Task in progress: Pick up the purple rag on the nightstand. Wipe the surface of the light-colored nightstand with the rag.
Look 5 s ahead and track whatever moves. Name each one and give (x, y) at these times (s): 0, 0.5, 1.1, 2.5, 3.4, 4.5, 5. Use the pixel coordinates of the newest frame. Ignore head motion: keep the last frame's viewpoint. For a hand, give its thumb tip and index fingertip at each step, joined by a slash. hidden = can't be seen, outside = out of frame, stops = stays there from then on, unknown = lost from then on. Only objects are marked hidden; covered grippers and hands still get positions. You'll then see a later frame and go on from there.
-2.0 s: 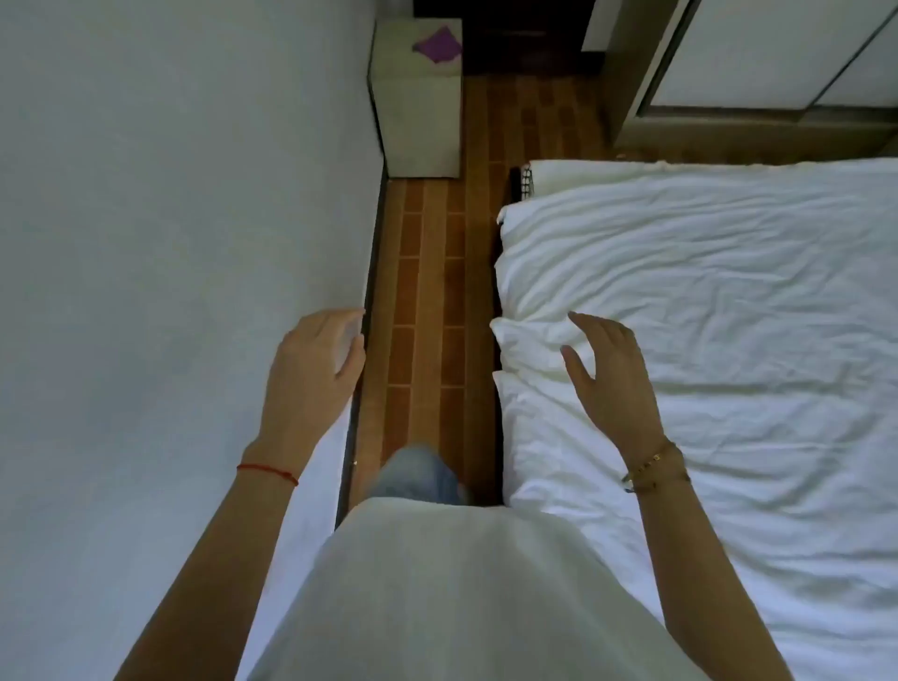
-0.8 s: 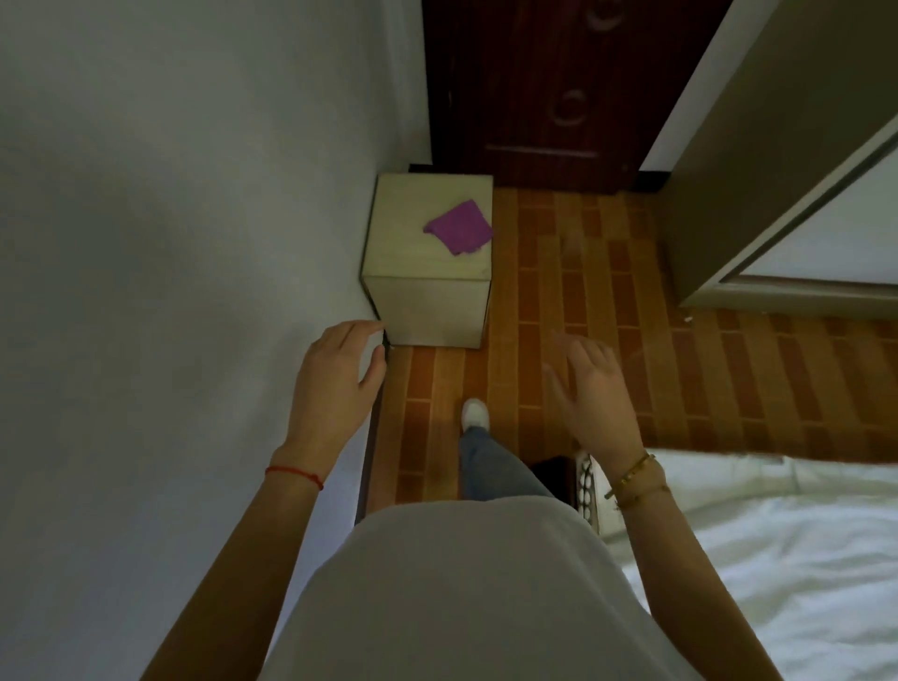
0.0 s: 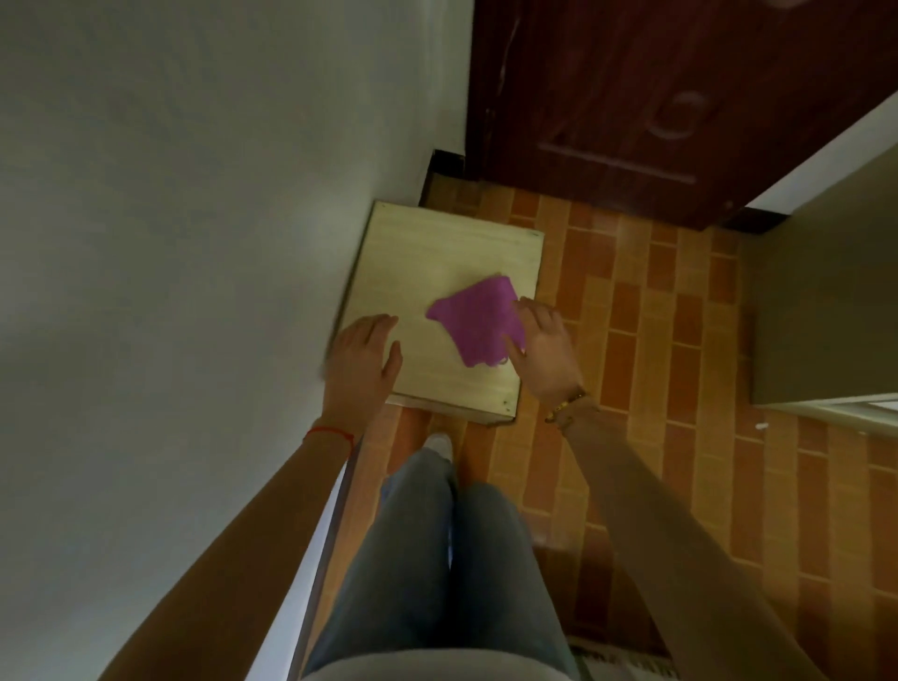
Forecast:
purple rag: (480, 319) (478, 315) (535, 321) outside outside outside outside
left hand: (393, 344)/(392, 324) (401, 354)/(397, 340) (412, 340)/(411, 322) outside outside outside outside
right hand: (507, 335)/(516, 307) (467, 335)/(477, 303) (539, 338)/(545, 308) outside outside outside outside

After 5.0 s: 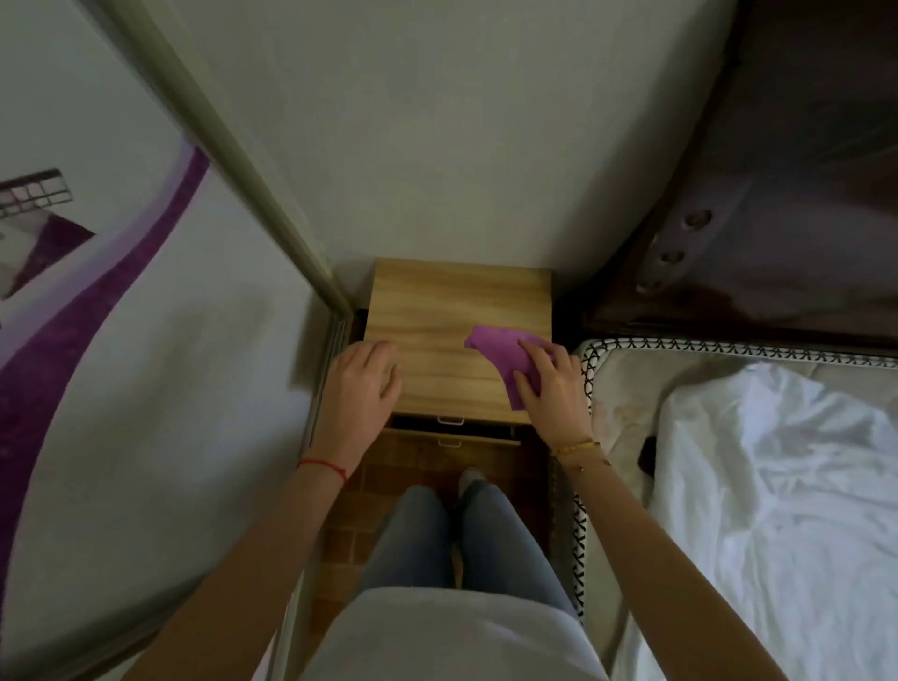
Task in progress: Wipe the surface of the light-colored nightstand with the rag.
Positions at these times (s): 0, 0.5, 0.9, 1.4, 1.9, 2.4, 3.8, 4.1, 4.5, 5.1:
purple rag: (515, 358) (478, 362) (479, 369) (445, 367) (422, 349) (410, 302) (458, 326) (432, 376) (443, 367) (419, 342)
left hand: (393, 368)/(393, 351) (415, 375)/(412, 361) (412, 377)/(407, 357) (389, 371)/(380, 353) (384, 372)/(373, 354) (384, 371)/(374, 353) (383, 370)/(372, 353) (382, 372)/(372, 356) (382, 372)/(373, 356) (365, 393)/(357, 376)
right hand: (521, 373)/(525, 344) (480, 371)/(484, 350) (459, 373)/(457, 352) (429, 375)/(422, 353) (408, 360)/(399, 339) (396, 310)/(388, 291) (440, 332)/(437, 310) (419, 385)/(409, 363) (426, 374)/(422, 348) (401, 350)/(397, 327)

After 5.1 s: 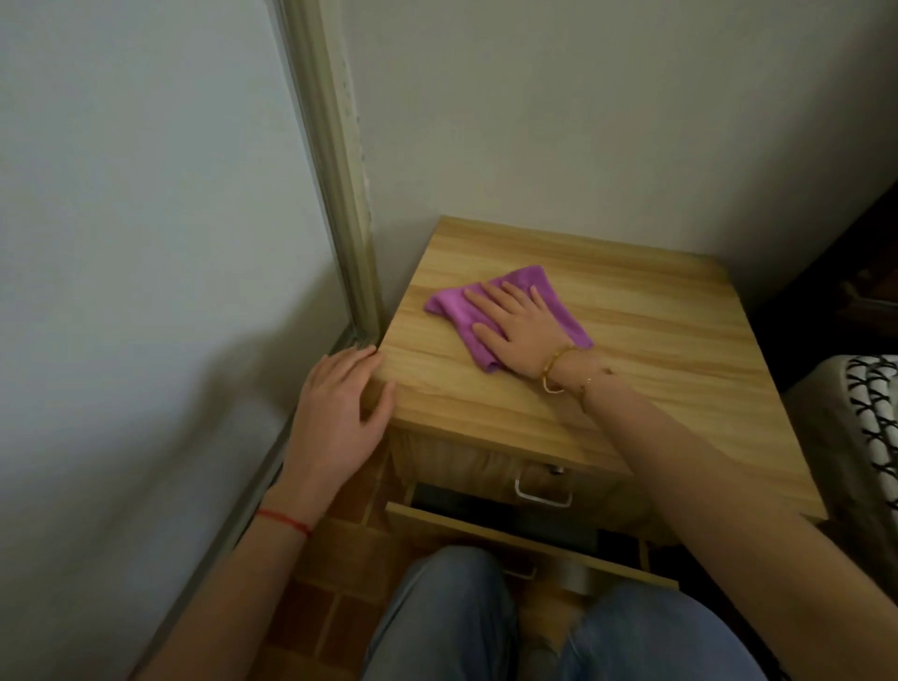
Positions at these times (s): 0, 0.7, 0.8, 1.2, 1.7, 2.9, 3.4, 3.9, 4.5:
purple rag: (508, 316) (466, 360) (513, 345) (527, 378) (564, 326) (550, 262) (615, 333) (632, 359) (593, 373)
left hand: (391, 383)/(381, 353) (391, 386)/(376, 356) (391, 385)/(377, 353) (425, 358)/(414, 325) (454, 342)/(440, 314) (457, 341)/(441, 313) (456, 342)/(442, 312) (507, 356)/(494, 321) (509, 363)/(494, 332)
right hand: (474, 323)/(471, 288) (434, 383)/(414, 339) (484, 360)/(470, 317) (497, 399)/(480, 349) (534, 336)/(524, 297) (519, 266)/(521, 238) (575, 335)/(576, 299) (588, 357)/(591, 317) (557, 377)/(552, 332)

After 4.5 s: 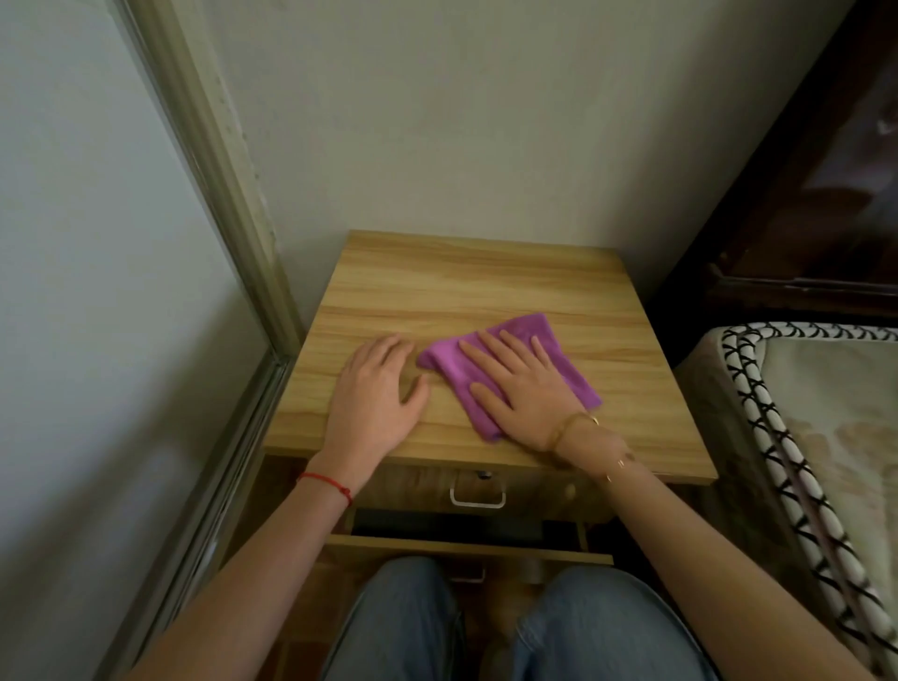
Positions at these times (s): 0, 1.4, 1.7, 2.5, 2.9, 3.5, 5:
purple rag: (508, 372) (601, 313) (578, 325) (585, 275) (614, 319) (627, 377) (541, 286)
left hand: (427, 373)/(410, 343) (453, 364)/(436, 328) (483, 348)/(462, 316) (482, 344)/(461, 319) stops
right hand: (474, 381)/(465, 336) (564, 312)/(571, 282) (545, 330)/(542, 293) (551, 276)/(555, 250) (580, 321)/(579, 289) (587, 379)/(586, 336) (511, 288)/(514, 259)

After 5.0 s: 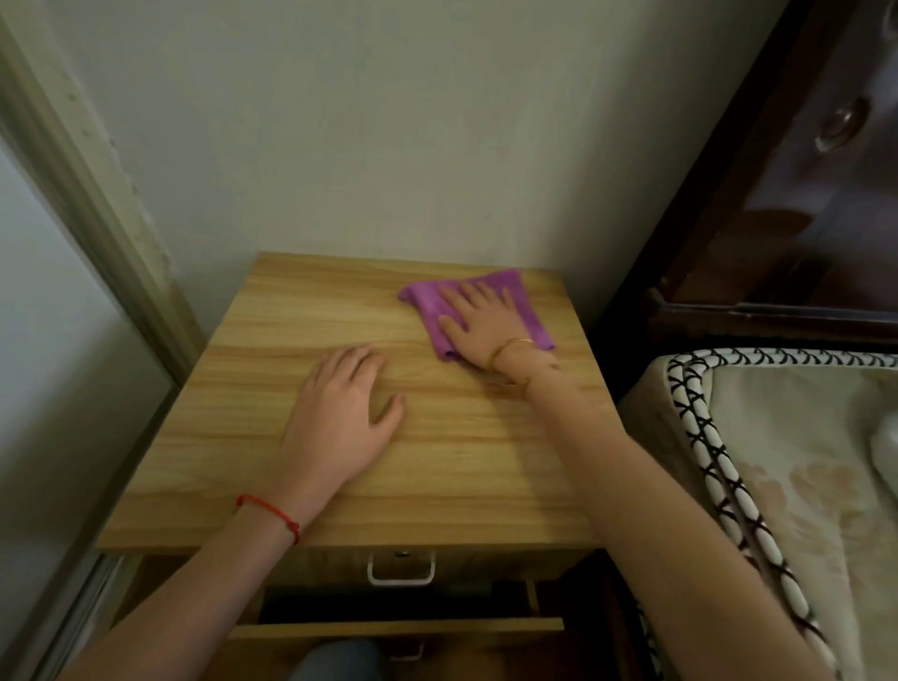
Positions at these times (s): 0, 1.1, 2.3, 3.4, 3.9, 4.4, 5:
purple rag: (476, 313) (531, 292) (420, 308) (528, 347) (559, 384) (587, 455) (509, 378)
left hand: (401, 392)/(380, 361) (402, 390)/(382, 354) (400, 392)/(380, 359) (402, 391)/(382, 355) (402, 391)/(382, 356) (402, 393)/(381, 356) (326, 396)/(307, 356)
right hand: (442, 316)/(446, 283) (497, 292)/(504, 266) (387, 319)/(381, 284) (493, 356)/(487, 317) (518, 389)/(514, 345) (547, 462)/(537, 400) (467, 385)/(469, 341)

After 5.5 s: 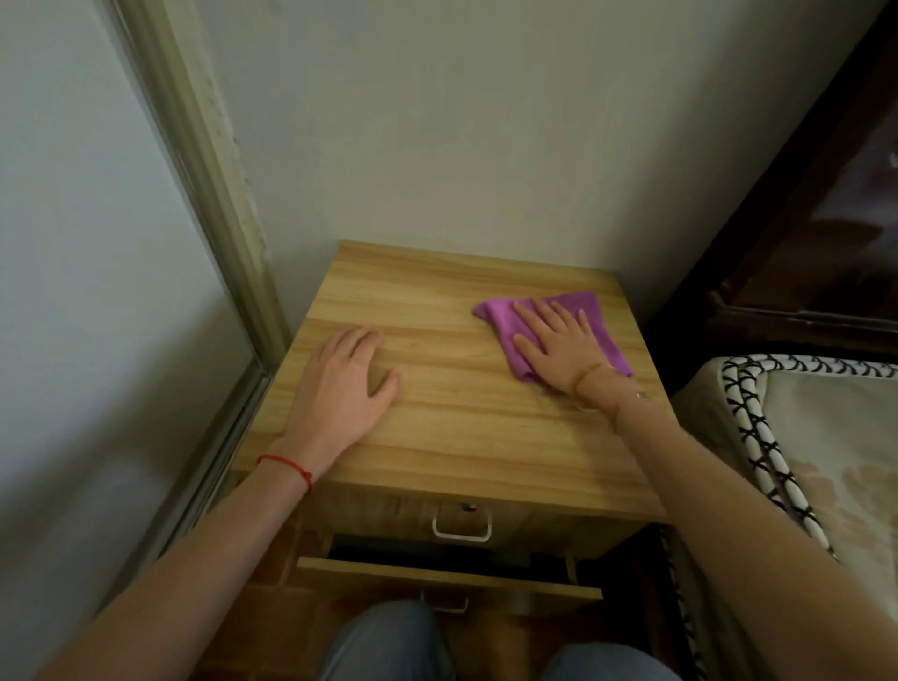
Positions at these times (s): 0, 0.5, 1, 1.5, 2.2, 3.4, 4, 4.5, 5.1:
purple rag: (551, 334) (532, 303) (503, 286) (508, 295) (506, 373) (515, 402) (501, 337) (444, 302) (438, 274)
left hand: (397, 368)/(378, 333) (397, 367)/(377, 336) (398, 365)/(378, 333) (396, 367)/(377, 338) (395, 371)/(376, 339) (395, 371)/(377, 336) (366, 379)/(345, 341) (345, 379)/(317, 341) (344, 377)/(316, 335)
right hand: (516, 337)/(520, 303) (499, 305)/(503, 276) (471, 288)/(475, 259) (475, 300)/(479, 270) (468, 382)/(463, 339) (479, 413)/(471, 364) (465, 342)/(464, 305) (411, 308)/(410, 275) (405, 279)/(407, 251)

